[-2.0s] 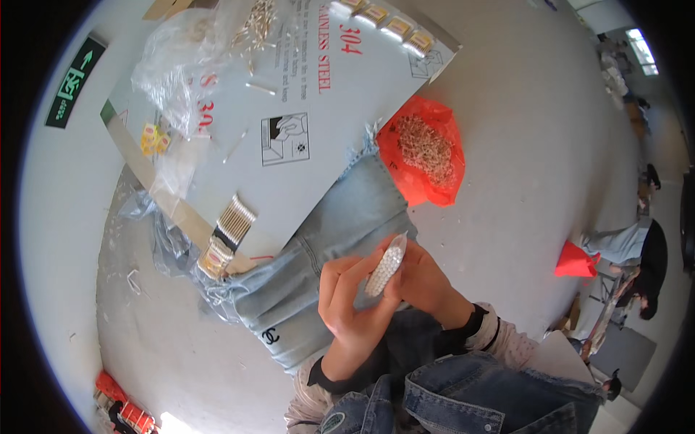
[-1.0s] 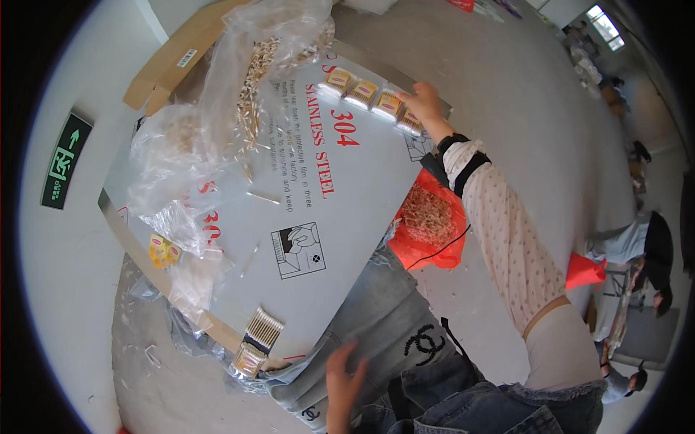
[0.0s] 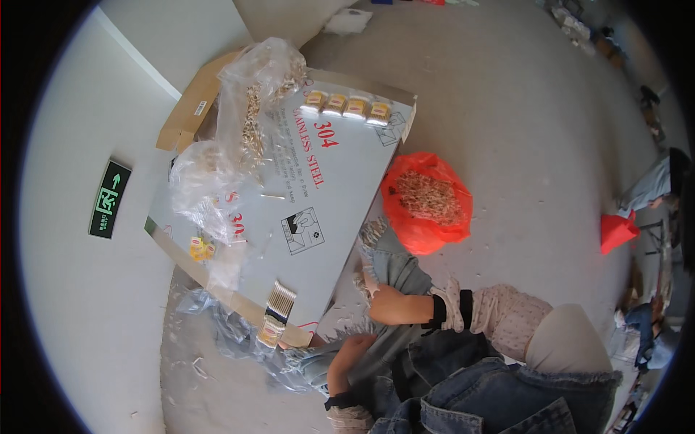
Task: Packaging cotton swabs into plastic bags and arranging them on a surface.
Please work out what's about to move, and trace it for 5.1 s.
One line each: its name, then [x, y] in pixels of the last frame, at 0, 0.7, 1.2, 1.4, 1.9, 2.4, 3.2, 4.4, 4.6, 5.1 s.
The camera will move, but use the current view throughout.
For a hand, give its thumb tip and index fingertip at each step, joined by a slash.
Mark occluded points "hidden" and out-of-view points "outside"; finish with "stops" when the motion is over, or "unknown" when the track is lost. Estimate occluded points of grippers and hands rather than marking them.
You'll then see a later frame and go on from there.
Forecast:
clear zip bag of cotton swabs: [379, 112] [379, 112] [364, 125] [357, 132] [336, 151] [370, 386] [366, 388] [370, 386] [373, 386] [374, 390]
left hand: [372, 335]/[371, 342] [331, 338]/[333, 335] [339, 337]/[340, 333] [337, 336]/[337, 332] [329, 335]/[331, 327] [383, 392]/[350, 357] [374, 411]/[371, 406] [382, 401]/[381, 399] stops
right hand: [382, 316]/[382, 314] [352, 150]/[362, 128] [361, 120]/[360, 100] [360, 118]/[357, 101] [350, 159]/[334, 146] [381, 379]/[365, 351] [389, 408]/[378, 411] [390, 395]/[380, 396] [391, 396]/[382, 399] [394, 393]/[386, 399]

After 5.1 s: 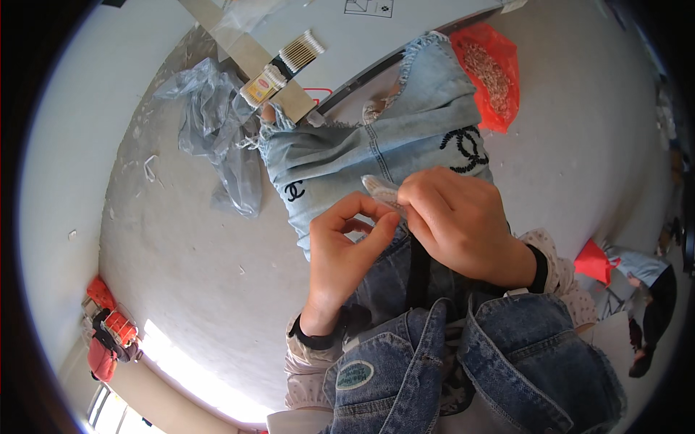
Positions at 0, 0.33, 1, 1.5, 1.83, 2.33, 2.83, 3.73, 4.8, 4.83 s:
clear zip bag of cotton swabs: [383, 192] [384, 209] [377, 204] [378, 203] [380, 202] [380, 199] [384, 197] stops
yellow paper label with red logo: hidden [371, 225] [367, 217] [370, 214] [372, 213] [373, 211] [380, 210] [384, 211] stops
left hand: [396, 216]/[391, 216] [351, 220]/[316, 171] [370, 219]/[353, 194] [374, 218]/[355, 194] [375, 218]/[358, 194] [377, 215]/[360, 191] [382, 214]/[365, 190] [364, 230]/[361, 178] [365, 228]/[359, 184] [365, 228]/[360, 184]
right hand: [415, 206]/[411, 201] [433, 189]/[440, 183] [426, 207]/[426, 197] [419, 211]/[421, 201] [417, 213]/[421, 202] [419, 200]/[419, 196] [411, 205]/[419, 196] [413, 201]/[421, 191] [412, 205]/[416, 197] [412, 205]/[417, 197]

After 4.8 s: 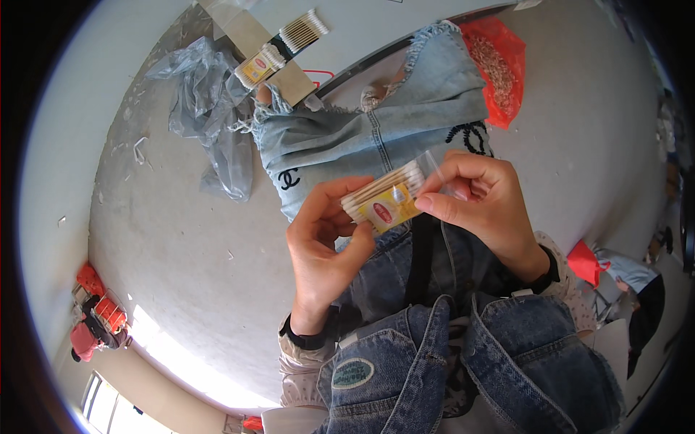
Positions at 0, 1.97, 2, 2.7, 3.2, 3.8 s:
clear zip bag of cotton swabs: [389, 197] [392, 185] stops
yellow paper label with red logo: [389, 208] [395, 203] [395, 203] [396, 205] [400, 203] [401, 198]
left hand: [365, 225]/[362, 177] [379, 210]/[363, 175] [379, 210]/[364, 175] [380, 209]/[365, 175] [384, 207]/[371, 175] [384, 203]/[372, 171]
right hand: [418, 204]/[422, 195] [413, 200]/[431, 191] [413, 201]/[430, 191] [409, 206]/[427, 190] [419, 196]/[435, 185] [424, 189]/[433, 184]

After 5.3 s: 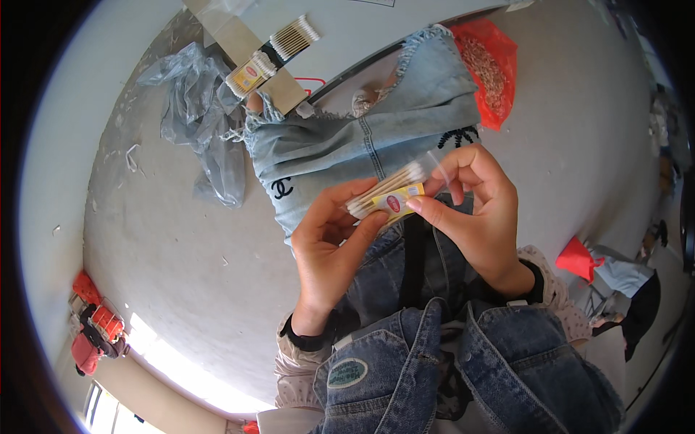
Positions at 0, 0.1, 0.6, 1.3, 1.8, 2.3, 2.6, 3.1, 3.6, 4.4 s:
clear zip bag of cotton swabs: [392, 192] [394, 192] [397, 201] [403, 206] [401, 199] [399, 202] [404, 203] [394, 206] [403, 217] [406, 218]
yellow paper label with red logo: [397, 202] [406, 201] [417, 203] [427, 206] [422, 198] [419, 199] [451, 182] [501, 186] [485, 192] [455, 212]
left hand: [382, 215]/[368, 180] [382, 216]/[368, 181] [383, 219]/[371, 184] [387, 225]/[380, 191] [385, 223]/[376, 188] [385, 222]/[375, 186] [385, 223]/[375, 185] [372, 227]/[360, 188] [378, 240]/[369, 197] [382, 239]/[376, 197]
right hand: [416, 198]/[437, 181] [418, 197]/[441, 175] [437, 201]/[443, 186] [442, 199]/[445, 180] [437, 195]/[456, 183] [442, 197]/[444, 182] [470, 175]/[467, 161] [497, 181]/[496, 141] [486, 184]/[490, 165] [471, 200]/[467, 185]

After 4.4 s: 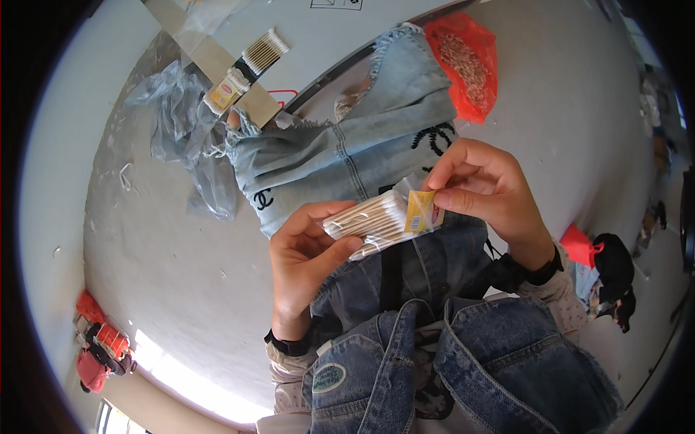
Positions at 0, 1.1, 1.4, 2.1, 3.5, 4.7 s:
clear zip bag of cotton swabs: [378, 221] [385, 220] [383, 219] [383, 214] [374, 203] [331, 129]
yellow paper label with red logo: [424, 212] [426, 212] [420, 210] [416, 207] [383, 205] hidden
left hand: [356, 244]/[347, 203] [363, 238]/[360, 201] [365, 235]/[360, 198] [366, 232]/[359, 195] [360, 227]/[348, 186] [331, 157]/[299, 109]
right hand: [440, 198]/[434, 184] [431, 207]/[429, 185] [426, 203]/[441, 174] [428, 196]/[438, 175] [412, 200]/[419, 155] [366, 123]/[365, 103]

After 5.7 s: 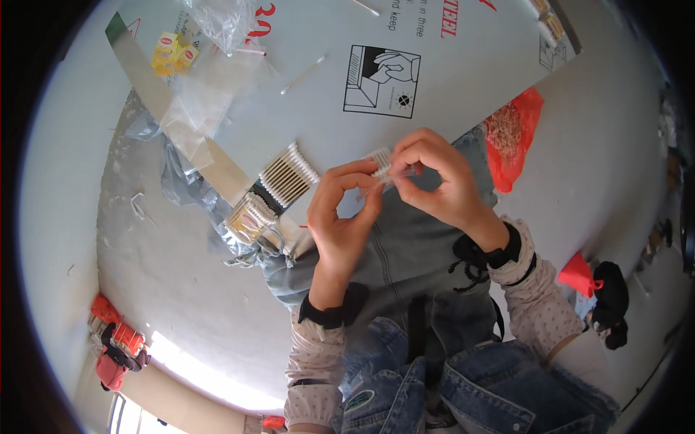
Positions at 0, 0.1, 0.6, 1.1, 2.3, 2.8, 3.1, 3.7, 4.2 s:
clear zip bag of cotton swabs: [377, 169] [378, 167] [381, 165] [382, 165] [393, 171] [389, 168] [425, 236] [453, 297] [452, 304]
left hand: [376, 185]/[370, 175] [375, 184]/[370, 174] [367, 187]/[364, 170] [371, 190]/[366, 171] [372, 179]/[373, 172] [379, 176]/[372, 164] [448, 291]/[392, 207] [467, 313]/[451, 275] [468, 321]/[458, 284]
right hand: [396, 175]/[397, 170] [396, 173]/[397, 167] [407, 161]/[400, 157] [403, 168]/[402, 163] [414, 165]/[415, 165] [413, 162]/[410, 161] [453, 207]/[446, 192] [461, 252]/[445, 238] [467, 258]/[448, 241]

